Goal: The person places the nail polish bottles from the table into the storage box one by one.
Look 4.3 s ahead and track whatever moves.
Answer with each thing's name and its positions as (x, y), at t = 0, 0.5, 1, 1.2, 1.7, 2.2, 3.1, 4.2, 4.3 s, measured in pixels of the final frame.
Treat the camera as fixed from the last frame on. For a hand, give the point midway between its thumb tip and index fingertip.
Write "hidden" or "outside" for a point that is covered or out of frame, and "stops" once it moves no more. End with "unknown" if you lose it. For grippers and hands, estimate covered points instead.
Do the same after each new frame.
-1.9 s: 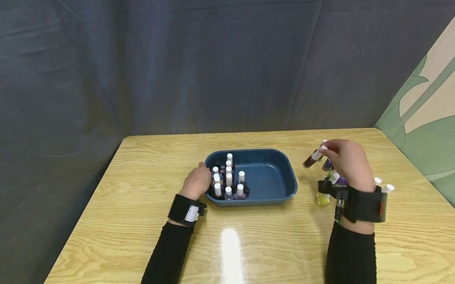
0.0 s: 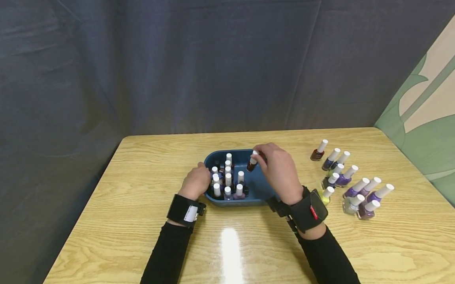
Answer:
dark red nail polish bottle: (252, 162) (248, 164) (247, 168) (247, 168) (247, 168) (246, 166) (240, 168) stops
right hand: (258, 154) (253, 158) (251, 163) (251, 163) (250, 163) (250, 162) (245, 165) (247, 164) unknown

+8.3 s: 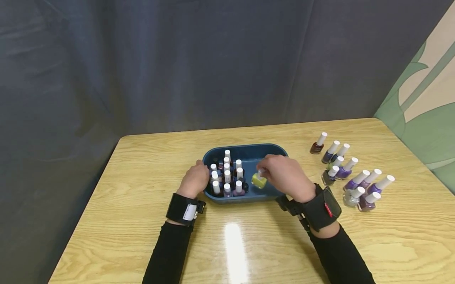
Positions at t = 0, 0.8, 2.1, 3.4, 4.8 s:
yellow nail polish bottle: (259, 180) (255, 189) stops
black nail polish bottle: (330, 176) (330, 176) hidden (328, 177) (313, 156)
right hand: (265, 173) (258, 187) (290, 165) (336, 169) (325, 151)

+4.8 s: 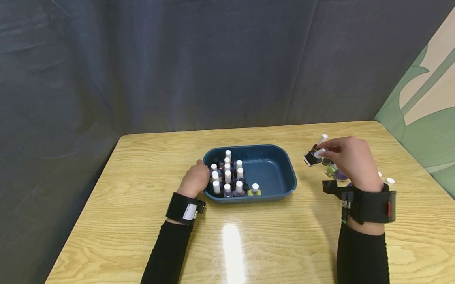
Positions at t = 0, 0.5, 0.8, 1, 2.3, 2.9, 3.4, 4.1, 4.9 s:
black nail polish bottle: (314, 157) (287, 165) (276, 175) (274, 180) (268, 189) stops
right hand: (326, 152) (295, 156) (281, 167) (278, 173) (272, 187) (272, 188) (272, 185) (356, 164) (368, 170)

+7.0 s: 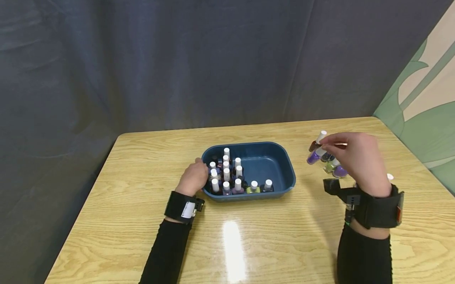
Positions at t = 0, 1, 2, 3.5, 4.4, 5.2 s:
purple nail polish bottle: (316, 155) (280, 177) (277, 183) stops
pale lilac nail polish bottle: (365, 180) (365, 180) (365, 180) (365, 180) (366, 179) (368, 166)
right hand: (328, 148) (282, 169) (280, 177) (382, 162) (380, 171) (386, 156)

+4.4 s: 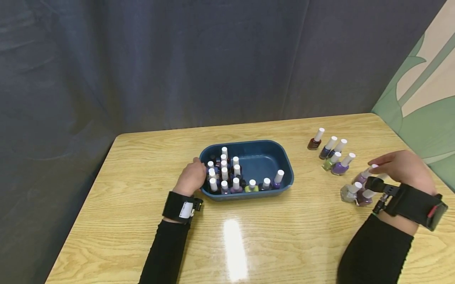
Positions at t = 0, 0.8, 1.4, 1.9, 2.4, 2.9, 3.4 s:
pale lilac nail polish bottle: (363, 177) (366, 163) (346, 150) (291, 157) (288, 162) (286, 167) (281, 166)
right hand: (378, 168) (383, 153) (359, 137) (300, 145) (294, 151) (290, 156) (286, 159)

